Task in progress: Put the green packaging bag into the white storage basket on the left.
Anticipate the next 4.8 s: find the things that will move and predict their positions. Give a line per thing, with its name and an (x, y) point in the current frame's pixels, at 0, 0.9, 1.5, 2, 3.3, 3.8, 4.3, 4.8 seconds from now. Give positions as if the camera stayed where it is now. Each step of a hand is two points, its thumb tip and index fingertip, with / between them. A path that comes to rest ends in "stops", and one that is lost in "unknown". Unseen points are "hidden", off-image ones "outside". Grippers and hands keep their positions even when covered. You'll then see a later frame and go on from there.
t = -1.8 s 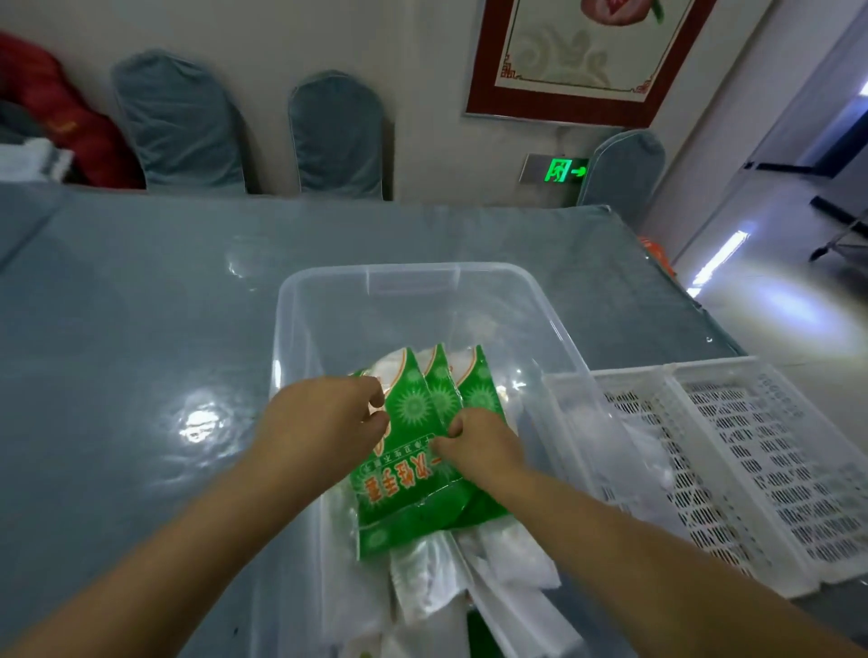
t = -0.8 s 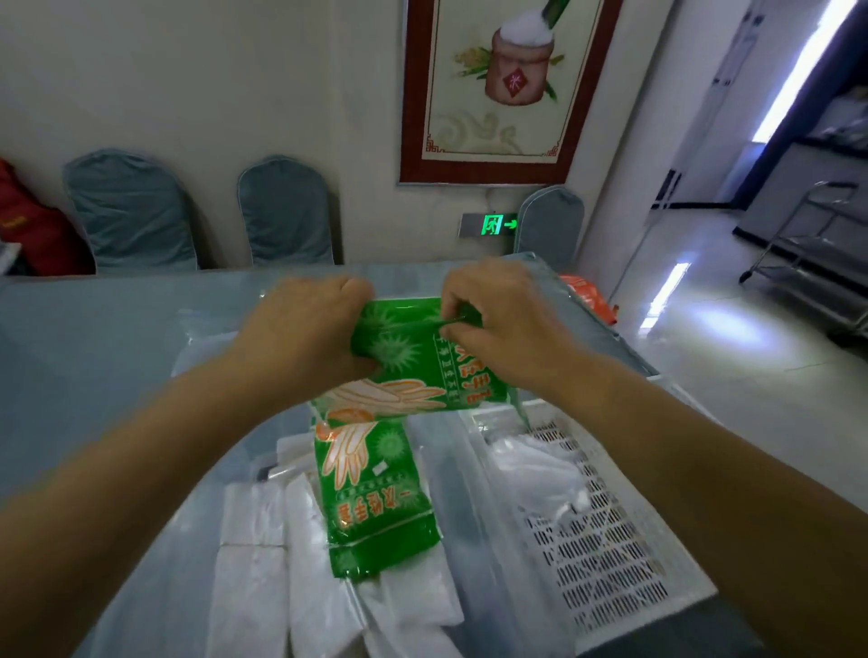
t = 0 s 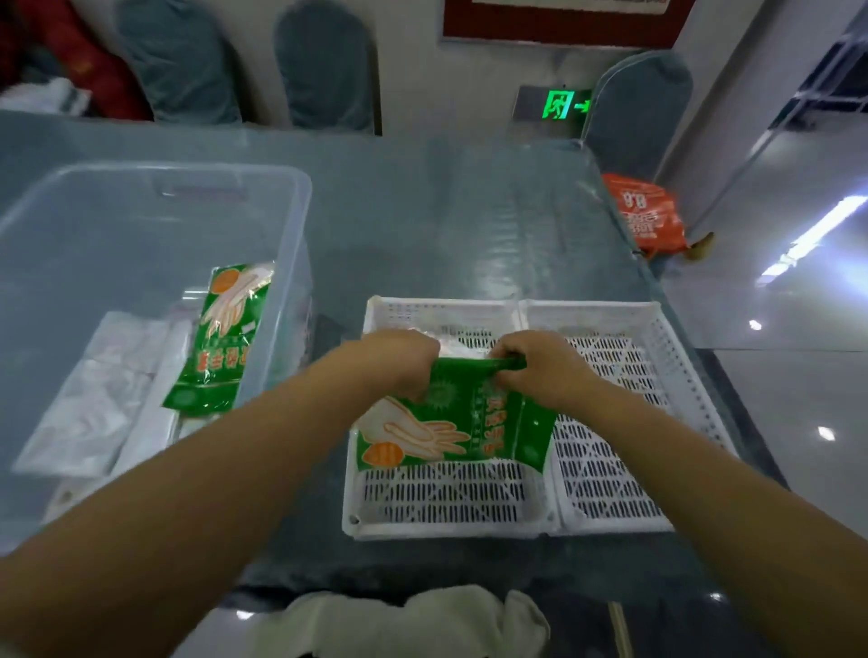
pair of green glove packets: (454, 414) (453, 345) (450, 418) (453, 441) (445, 238) (430, 262) (434, 315) (433, 322)
loose clear plastic gloves: (448, 346) (448, 346) (448, 346) (448, 346) (448, 393) (458, 406) (434, 439) (434, 439)
left hand: (420, 397)/(424, 368) (441, 376)/(437, 370) (397, 397)/(351, 341) (405, 386)/(390, 341) (429, 378)/(457, 334) (426, 388)/(433, 378) (423, 368)/(425, 346) (424, 366)/(443, 324)
right hand: (493, 378)/(489, 371) (473, 355)/(491, 349) (466, 419)/(475, 397) (467, 444)/(451, 397) (482, 259)/(484, 237) (470, 277)/(464, 252) (457, 307)/(447, 282) (450, 313)/(429, 266)

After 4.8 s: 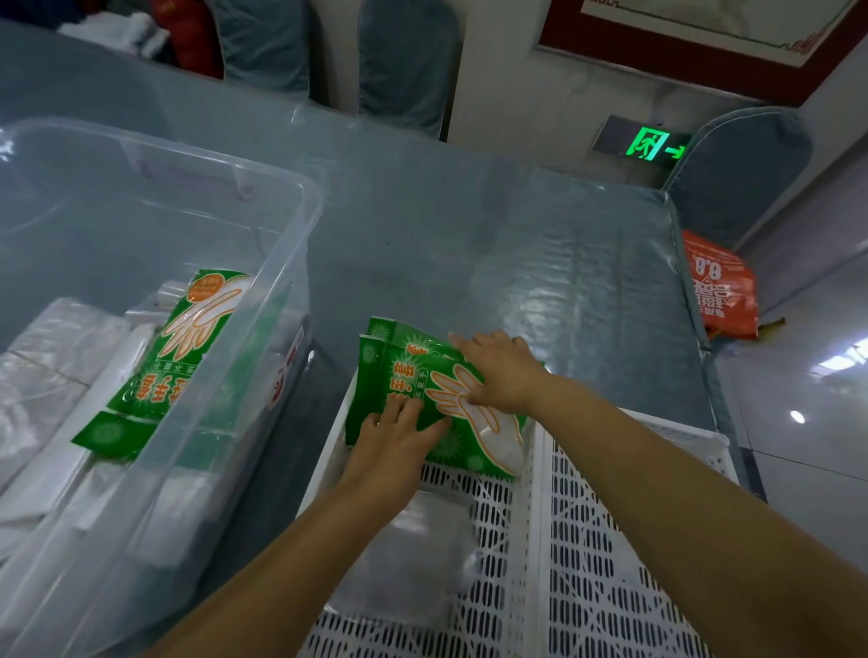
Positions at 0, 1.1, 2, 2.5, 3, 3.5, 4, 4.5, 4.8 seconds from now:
pair of green glove packets: (437, 400) (495, 402) stops
single green glove packet: (170, 360) (170, 360) (146, 344) outside (451, 385) (447, 444) (434, 447) stops
left hand: (411, 455)/(448, 406) (220, 405)/(235, 378) (150, 314)/(159, 294) (60, 142)/(17, 103) (455, 345)/(466, 337) (440, 416)/(445, 387) (418, 513)/(415, 471) (392, 564)/(400, 516) (393, 540)/(396, 525)
right hand: (460, 393)/(450, 327) (350, 312)/(324, 284) (200, 284)/(188, 277) (207, 138)/outside (541, 377)/(551, 386) (520, 430)/(531, 436) (514, 431)/(525, 431) (522, 435)/(530, 437) (522, 441)/(532, 440)

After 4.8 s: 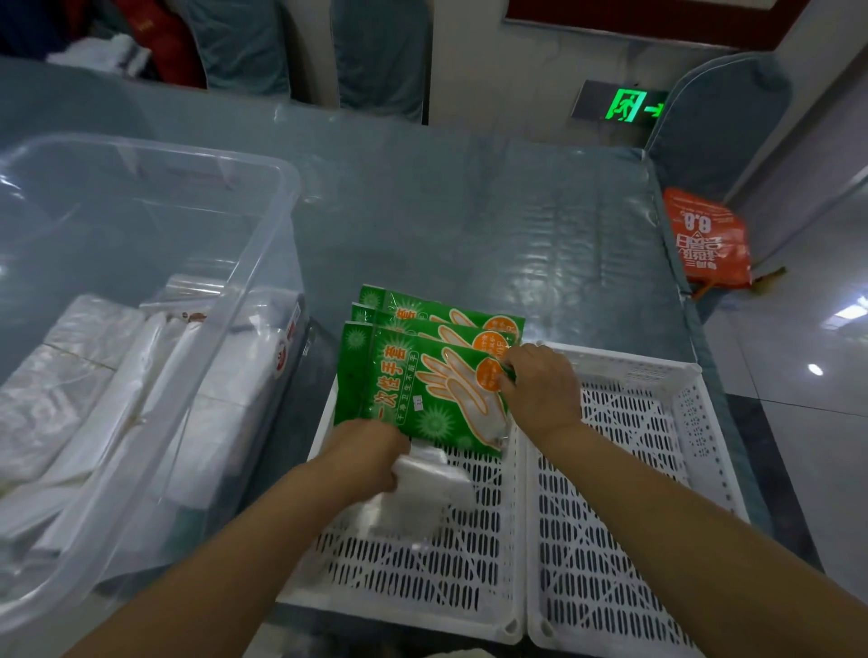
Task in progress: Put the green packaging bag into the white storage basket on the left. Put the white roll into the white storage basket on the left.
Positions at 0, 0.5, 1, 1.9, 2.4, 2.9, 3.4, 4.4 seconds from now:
single green glove packet: (423, 387) (431, 408) (452, 409) (435, 417) stops
loose clear plastic gloves: (407, 495) (435, 359) (426, 354) (410, 366) (410, 366) (406, 372) (412, 361) (406, 354)
left hand: (392, 475)/(395, 463) (417, 347)/(421, 312) (441, 387)/(430, 322) (428, 454)/(429, 366) (428, 455)/(429, 369) (425, 461)/(425, 374) (416, 426)/(411, 361) (370, 349)/(368, 316)
right hand: (502, 380)/(510, 377) (499, 372)/(508, 371) (497, 375)/(504, 371) (446, 307)/(430, 296) (442, 309)/(427, 300) (456, 329)/(448, 317) (438, 337)/(444, 334) (385, 273)/(376, 255)

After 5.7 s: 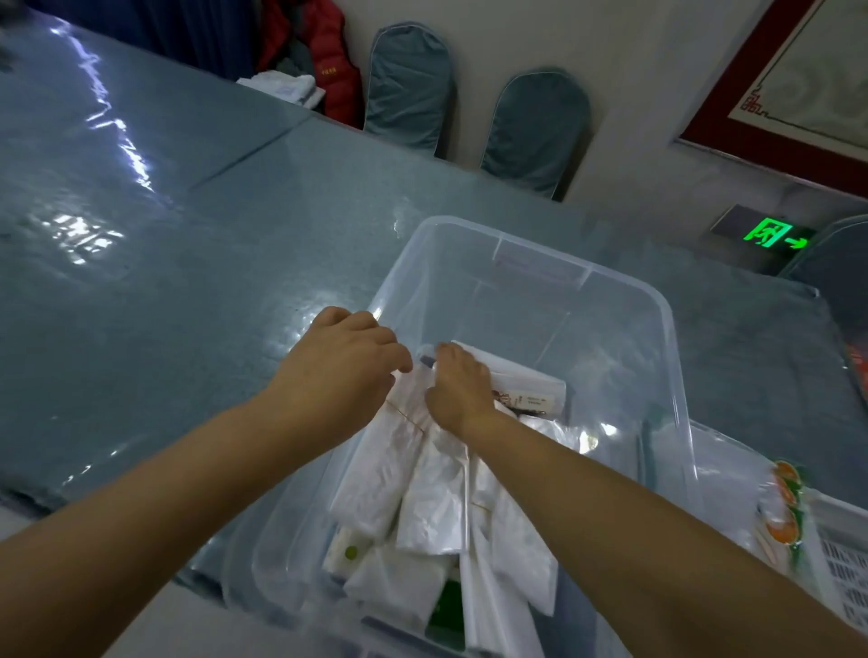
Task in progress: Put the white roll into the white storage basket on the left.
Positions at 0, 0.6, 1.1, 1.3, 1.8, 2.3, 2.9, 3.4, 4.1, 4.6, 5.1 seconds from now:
white roll with printed label: (509, 387) (508, 367) (681, 327) (765, 472) outside outside stops
plain white roll: (515, 369) (515, 369) (515, 369) (515, 369) (515, 369) (515, 369) (515, 369) (517, 381) (738, 448) (695, 634) (695, 637)
left hand: (386, 374)/(406, 367) (400, 369)/(404, 368) (623, 352)/(610, 342) (718, 429)/(696, 424) (818, 556)/(785, 547) (725, 490)/(710, 494) (501, 373)/(506, 353) (492, 373)/(503, 348) (803, 507)/(796, 427) (789, 567)/(772, 510) (638, 488)/(643, 447)
right hand: (438, 385)/(436, 354) (492, 377)/(509, 342) (688, 385)/(721, 327) (786, 533)/(820, 474) outside/(715, 645) outside (681, 373)/(673, 393) (651, 379)/(641, 393) (772, 494)/(798, 423) outside/(730, 619) (756, 612)/(756, 566)

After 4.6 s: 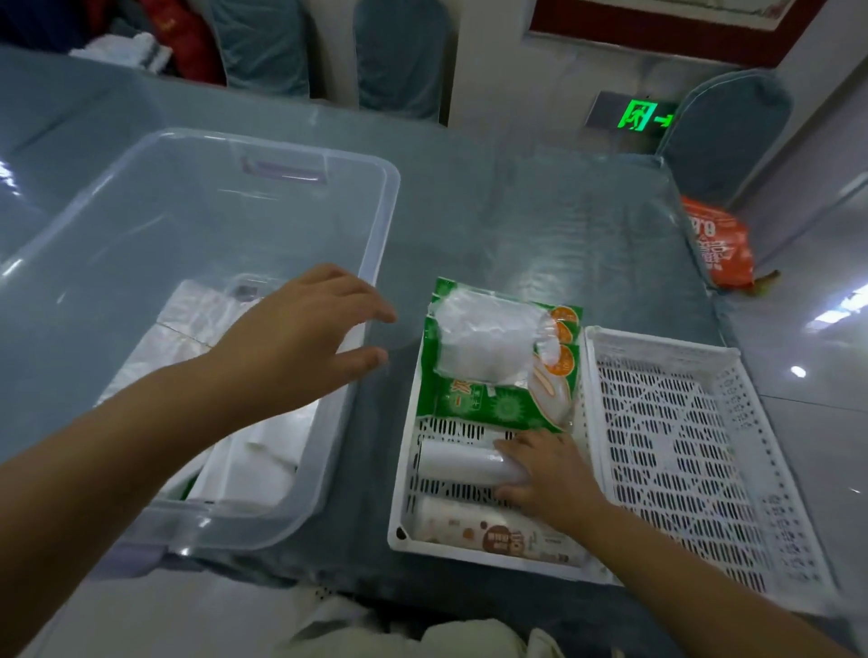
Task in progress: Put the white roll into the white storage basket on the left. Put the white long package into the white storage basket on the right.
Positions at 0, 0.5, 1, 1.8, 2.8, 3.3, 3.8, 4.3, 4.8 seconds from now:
thick bundle of long white bags: (176, 339) (176, 339) (176, 339) (124, 354) (156, 337) (76, 224) (81, 211) (244, 200) (314, 194)
slim bundle of long white bags: (278, 441) (278, 441) (278, 441) (278, 441) (278, 441) (278, 441) (278, 441) (278, 441) (293, 379)
left hand: (385, 351)/(395, 313) (264, 318)/(274, 282) (67, 318)/(77, 280) (28, 269)/(51, 265) (11, 293)/(30, 281) (72, 229)/(102, 224) (127, 242)/(140, 199) (244, 255)/(257, 266) (315, 367)/(309, 356)
right hand: (491, 492)/(493, 441) (479, 422)/(487, 386) (220, 286)/(213, 279) (118, 331)/(183, 330) (158, 329)/(190, 312) (124, 223)/(136, 200) (152, 190)/(136, 160) (281, 186)/(298, 183) (352, 185)/(364, 187)

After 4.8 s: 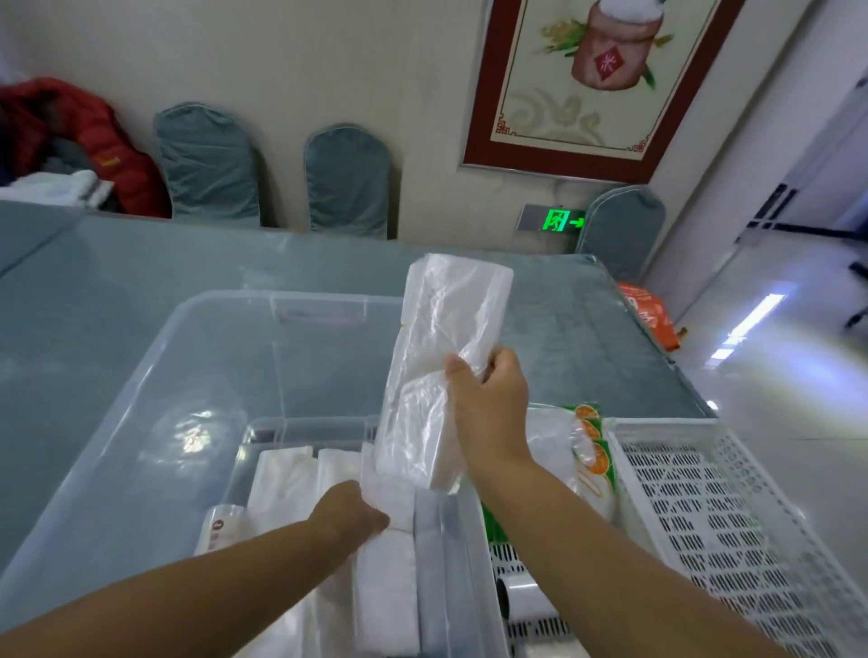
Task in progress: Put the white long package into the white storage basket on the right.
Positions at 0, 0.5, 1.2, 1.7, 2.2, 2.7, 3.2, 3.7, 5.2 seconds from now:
thick bundle of long white bags: (441, 369) (379, 360) (634, 411) (818, 539) (764, 566) (761, 573) (754, 574) (756, 578) hidden
slim bundle of long white bags: (387, 543) (296, 406) (635, 425) (804, 538) (755, 567) (756, 574) (752, 576) (754, 579) hidden
left hand: (388, 519)/(371, 505) (298, 382)/(296, 370) (630, 391)/(618, 374) (739, 494)/(728, 491) (704, 525)/(690, 508) (754, 585)/(749, 532) (732, 525)/(692, 487) (715, 526)/(690, 467) (149, 493)/(174, 458)
right hand: (452, 349)/(466, 350) (402, 340)/(413, 342) (618, 380)/(627, 368) (783, 506)/(792, 491) (733, 542)/(742, 515) (749, 562)/(733, 523) (755, 564)/(744, 518) (757, 557)/(742, 541) (305, 550)/(267, 574)

